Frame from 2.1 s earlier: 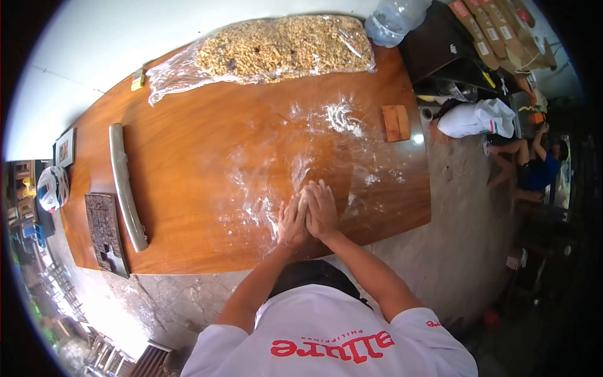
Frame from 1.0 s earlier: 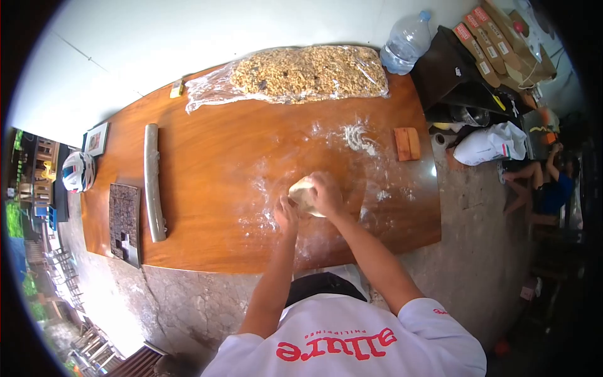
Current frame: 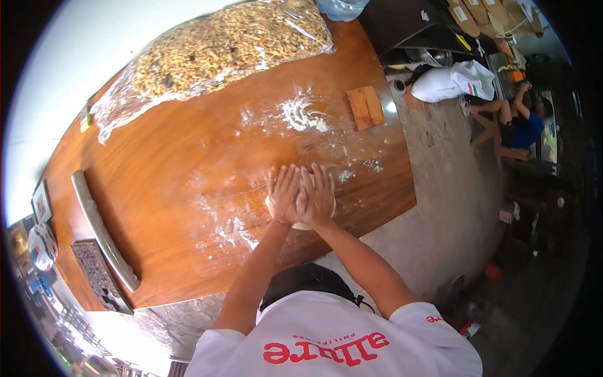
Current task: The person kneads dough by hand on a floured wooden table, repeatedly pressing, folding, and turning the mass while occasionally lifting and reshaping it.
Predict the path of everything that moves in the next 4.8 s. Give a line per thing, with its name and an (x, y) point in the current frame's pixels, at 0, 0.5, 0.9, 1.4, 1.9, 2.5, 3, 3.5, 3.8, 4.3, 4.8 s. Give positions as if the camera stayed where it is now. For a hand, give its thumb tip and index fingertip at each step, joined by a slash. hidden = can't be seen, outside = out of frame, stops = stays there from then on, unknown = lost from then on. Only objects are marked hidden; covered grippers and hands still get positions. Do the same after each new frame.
pale dough ball: (300, 204) (285, 168) (290, 169) (253, 178) (251, 187) (247, 191) (246, 194) (254, 196) (265, 199) (346, 208) (333, 177)
left hand: (306, 192)/(301, 169) (270, 133)/(264, 117) (324, 170)/(329, 149) (259, 182)/(232, 171) (252, 203)/(228, 190) (250, 213)/(229, 193) (250, 215)/(228, 191) (259, 206)/(250, 207) (270, 220)/(244, 211) (374, 257)/(373, 242) (284, 259)/(280, 251)
right hand: (300, 189)/(305, 167) (295, 113)/(294, 107) (359, 184)/(359, 180) (362, 184)/(377, 173) (352, 184)/(356, 172) (392, 175)/(397, 161) (414, 148)/(417, 149) (284, 205)/(275, 187) (296, 191)/(293, 177) (373, 198)/(343, 189) (325, 180)/(327, 157)

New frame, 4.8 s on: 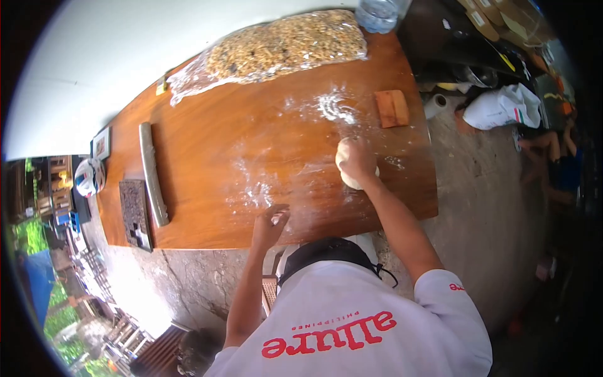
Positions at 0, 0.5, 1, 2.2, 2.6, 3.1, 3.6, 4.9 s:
pale dough ball: (354, 165) (306, 170) (284, 184) (348, 197) (345, 194) (265, 171) (256, 185) (278, 180)
left hand: (287, 216)/(287, 209) (246, 253)/(245, 247) (245, 255)/(241, 247) (279, 186)/(256, 178) (296, 201)/(295, 190) (249, 229)/(250, 224) (235, 192)/(232, 186) (264, 188)/(262, 182)
right hand: (342, 161)/(346, 141) (291, 171)/(286, 153) (269, 180)/(270, 168) (351, 185)/(365, 182) (346, 182)/(358, 179) (257, 197)/(269, 188) (370, 230)/(368, 228) (277, 166)/(282, 151)

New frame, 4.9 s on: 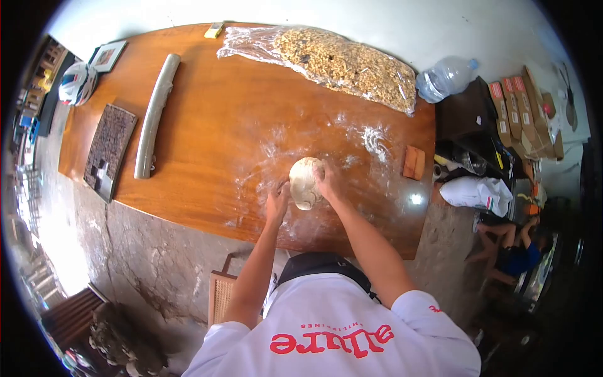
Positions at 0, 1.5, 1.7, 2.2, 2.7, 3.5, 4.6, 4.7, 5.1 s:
pale dough ball: (305, 183) (348, 155) (344, 155) (331, 173) (328, 185) (349, 192) (343, 198) (344, 211) (340, 216)
left hand: (288, 185)/(282, 179) (341, 121)/(339, 113) (324, 162)/(321, 159) (302, 186)/(303, 185) (303, 172)/(299, 167) (346, 180)/(349, 168) (338, 179)/(337, 173) (345, 197)/(344, 188) (340, 225)/(345, 210)
right hand: (314, 170)/(323, 158) (367, 121)/(367, 116) (362, 146)/(365, 143) (318, 191)/(323, 173) (321, 189)/(329, 178) (351, 183)/(356, 175) (342, 207)/(345, 203) (343, 222)/(346, 217) (339, 222)/(347, 211)

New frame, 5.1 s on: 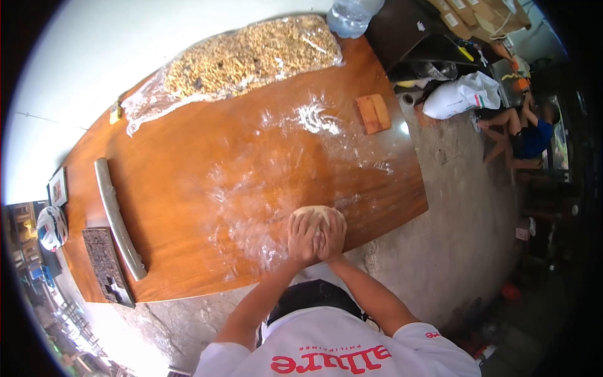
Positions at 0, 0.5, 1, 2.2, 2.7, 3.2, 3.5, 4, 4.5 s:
pale dough ball: (317, 224) (304, 159) (300, 173) (302, 207) (288, 161) (286, 186) (292, 228) (290, 219) (269, 167)
left hand: (321, 233)/(319, 215) (276, 131)/(270, 123) (295, 179)/(272, 166) (293, 215)/(292, 196) (267, 148)/(261, 137) (274, 202)/(271, 201) (277, 203)/(272, 198) (280, 221)/(278, 208) (241, 144)/(236, 138)
right hand: (318, 231)/(321, 214) (293, 121)/(294, 108) (310, 152)/(310, 145) (292, 229)/(294, 232) (275, 159)/(283, 166) (283, 171)/(286, 153) (286, 250)/(282, 237) (284, 225)/(292, 231) (252, 137)/(261, 141)

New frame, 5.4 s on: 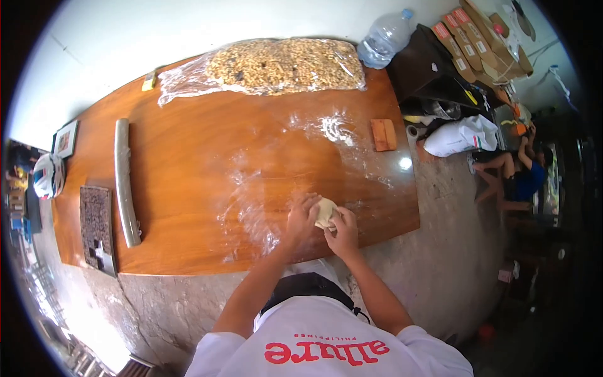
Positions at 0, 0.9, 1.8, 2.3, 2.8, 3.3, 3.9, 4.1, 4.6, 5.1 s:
pale dough ball: (324, 213) (332, 169) (330, 191) (344, 190) (362, 162) (368, 146) (365, 140) (370, 122) (353, 149) (312, 172)
left hand: (316, 205)/(317, 197) (325, 158)/(325, 146) (334, 237)/(339, 220) (324, 199)/(318, 191) (365, 170)/(355, 159) (374, 160)/(371, 141) (325, 208)/(329, 202) (310, 208)/(312, 203) (302, 197)/(304, 194) (300, 179)/(301, 162)
right hand: (329, 224)/(334, 221) (328, 145)/(328, 156) (336, 182)/(353, 172) (361, 185)/(364, 173) (379, 155)/(376, 150) (383, 148)/(374, 148) (373, 138)/(380, 137) (373, 126)/(383, 124) (356, 148)/(368, 143) (364, 196)/(356, 175)

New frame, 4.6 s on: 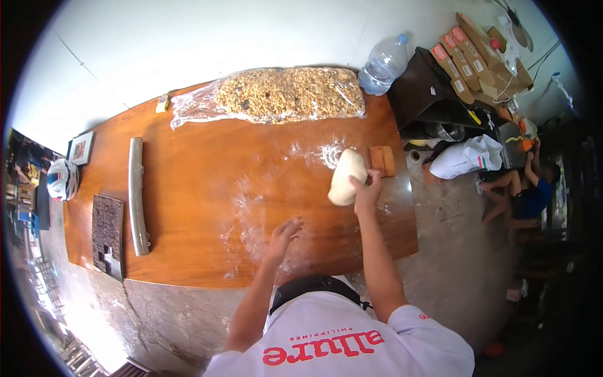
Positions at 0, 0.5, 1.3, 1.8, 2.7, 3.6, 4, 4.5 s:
pale dough ball: (347, 177) (305, 200) (336, 209) (309, 212) (304, 216) (311, 185) (314, 198) (316, 225)
left hand: (297, 222)/(301, 218) (292, 207)/(296, 190) (310, 211)/(320, 210) (286, 230)/(283, 223) (290, 207)/(295, 218) (307, 160)/(308, 181) (309, 183)/(312, 200) (316, 226)/(317, 230)
right hand: (349, 177)/(362, 171) (348, 223)/(345, 203) (344, 189)/(356, 181) (318, 206)/(320, 201) (315, 169)/(313, 180) (311, 169)/(308, 182) (313, 187)/(313, 198) (318, 228)/(315, 228)

